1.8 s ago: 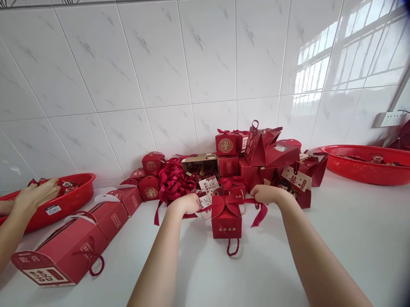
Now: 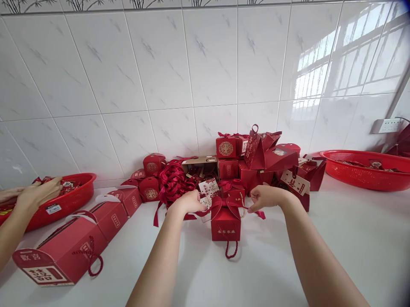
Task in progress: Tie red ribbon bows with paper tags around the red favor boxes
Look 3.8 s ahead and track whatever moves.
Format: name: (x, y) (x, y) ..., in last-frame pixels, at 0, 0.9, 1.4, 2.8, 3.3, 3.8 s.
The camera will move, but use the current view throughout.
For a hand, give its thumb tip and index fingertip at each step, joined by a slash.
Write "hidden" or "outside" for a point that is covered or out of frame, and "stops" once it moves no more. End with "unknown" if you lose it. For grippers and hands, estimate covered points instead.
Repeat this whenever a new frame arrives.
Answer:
small red favor box with cord handle: (226, 221) (225, 220) (226, 220) (227, 218) (230, 218) (230, 257)
red satin ribbon: (227, 206) (225, 201) (226, 200) (226, 199) (229, 199) (228, 222)
right hand: (251, 212)/(260, 203) (239, 186)/(240, 168) (247, 163)/(250, 170) (264, 165)/(262, 166) (262, 156)/(268, 155) (268, 152)/(262, 160)

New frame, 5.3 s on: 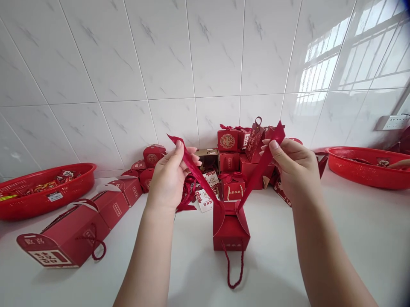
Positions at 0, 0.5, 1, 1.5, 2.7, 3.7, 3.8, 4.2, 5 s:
small red favor box with cord handle: (231, 229) (229, 227) (230, 226) (235, 237) (233, 228) stops
red satin ribbon: (231, 209) (229, 206) (229, 205) (235, 212) (237, 183) (234, 183) (235, 183) (229, 180) (229, 171)
left hand: (182, 138)/(195, 150) (188, 140)/(198, 155) (196, 145)/(203, 158) (186, 140)/(196, 155) (237, 163)/(232, 187) (235, 169)/(236, 184) (229, 171)/(230, 184) (220, 165)/(216, 181) (221, 165)/(221, 172)
right hand: (273, 143)/(265, 145) (268, 144)/(261, 149) (265, 146)/(259, 151) (278, 141)/(270, 144) (239, 164)/(237, 169) (240, 156)/(237, 175) (241, 155)/(234, 171) (234, 169)/(239, 182) (245, 156)/(234, 165)

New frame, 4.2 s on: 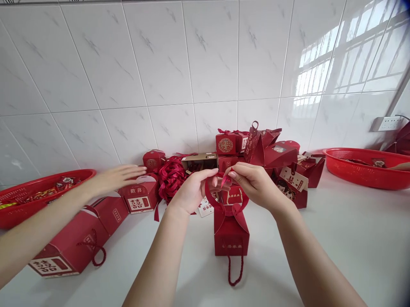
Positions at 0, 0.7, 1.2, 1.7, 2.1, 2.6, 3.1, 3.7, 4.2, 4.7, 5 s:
red satin ribbon: (227, 184) (226, 175) (225, 191) (229, 208) (230, 210) (232, 213) (233, 213) (233, 214) (235, 216) (233, 216) (232, 217)
left hand: (217, 169)/(214, 185) (219, 170)/(218, 177) (187, 193)/(182, 179) (170, 213)/(169, 203) (167, 215)/(164, 208) (174, 216)/(170, 209) (177, 218)/(174, 212) (209, 225)/(205, 224) (220, 225)/(215, 239) (225, 223)/(224, 230) (225, 224)/(223, 231)
right hand: (230, 173)/(236, 186) (241, 160)/(231, 169) (268, 181)/(260, 193) (285, 196)/(292, 205) (285, 194)/(289, 205) (287, 198)/(292, 206) (285, 201)/(290, 207) (272, 202)/(275, 212) (248, 218)/(253, 223) (246, 220)/(253, 229) (245, 220)/(251, 230)

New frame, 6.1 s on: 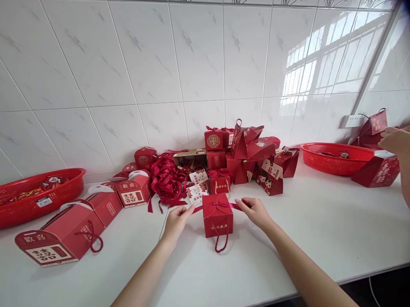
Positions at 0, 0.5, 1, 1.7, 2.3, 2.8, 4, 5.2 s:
small red favor box with cord handle: (218, 216) (218, 216) (218, 220) (216, 229) (220, 230) (222, 231) (223, 231) (219, 233)
red satin ribbon: (217, 204) (216, 204) (217, 208) (217, 211) (218, 200) (214, 204) (208, 202) (207, 209)
left hand: (195, 205)/(180, 218) (195, 209)/(193, 210) (201, 211)/(201, 199) (198, 220)/(199, 198) (217, 203)/(216, 196) (212, 197)/(208, 194) (219, 188)/(214, 197) (207, 209)/(208, 210)
right hand: (235, 199)/(249, 211) (237, 197)/(239, 196) (229, 205)/(231, 209) (225, 197)/(229, 209) (222, 197)/(215, 197) (216, 204)/(214, 207) (216, 214)/(217, 218) (213, 210)/(208, 206)

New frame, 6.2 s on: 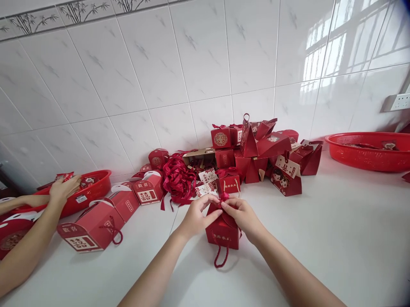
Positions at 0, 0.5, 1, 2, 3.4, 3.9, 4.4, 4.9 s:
small red favor box with cord handle: (224, 227) (221, 239) (219, 240) (213, 240) (211, 243) stops
red satin ribbon: (223, 201) (218, 221) (217, 219) (214, 233) (216, 236) (217, 235) (217, 229) (217, 228)
left hand: (220, 207)/(219, 204) (212, 216)/(214, 216) (211, 216)/(216, 217) (206, 217)/(207, 219) (212, 218)/(201, 225) (216, 223)/(198, 225) stops

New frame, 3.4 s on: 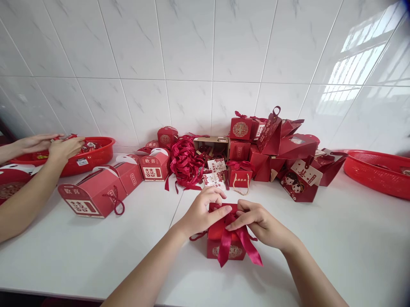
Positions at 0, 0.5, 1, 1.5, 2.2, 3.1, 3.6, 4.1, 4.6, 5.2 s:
red satin ribbon: (232, 228) (234, 227) (234, 221) (234, 220) (233, 214) (233, 213) (231, 212) (232, 211) (229, 215) (229, 221)
left hand: (229, 208)/(217, 214) (233, 214)/(213, 213) (234, 215)/(212, 213) (234, 217)/(210, 212) (234, 207)/(224, 215) (234, 208)/(222, 215) (234, 219)/(226, 210) (225, 197)/(223, 206) (222, 203)/(227, 211) (216, 203)/(215, 214)
right hand: (242, 218)/(225, 230) (241, 216)/(228, 230) (241, 209)/(241, 214) (241, 208)/(246, 210) (237, 205)/(235, 194) (241, 199)/(241, 206) (242, 197)/(240, 204) (243, 195)/(240, 199) (231, 208)/(229, 209) (231, 217)/(230, 221)

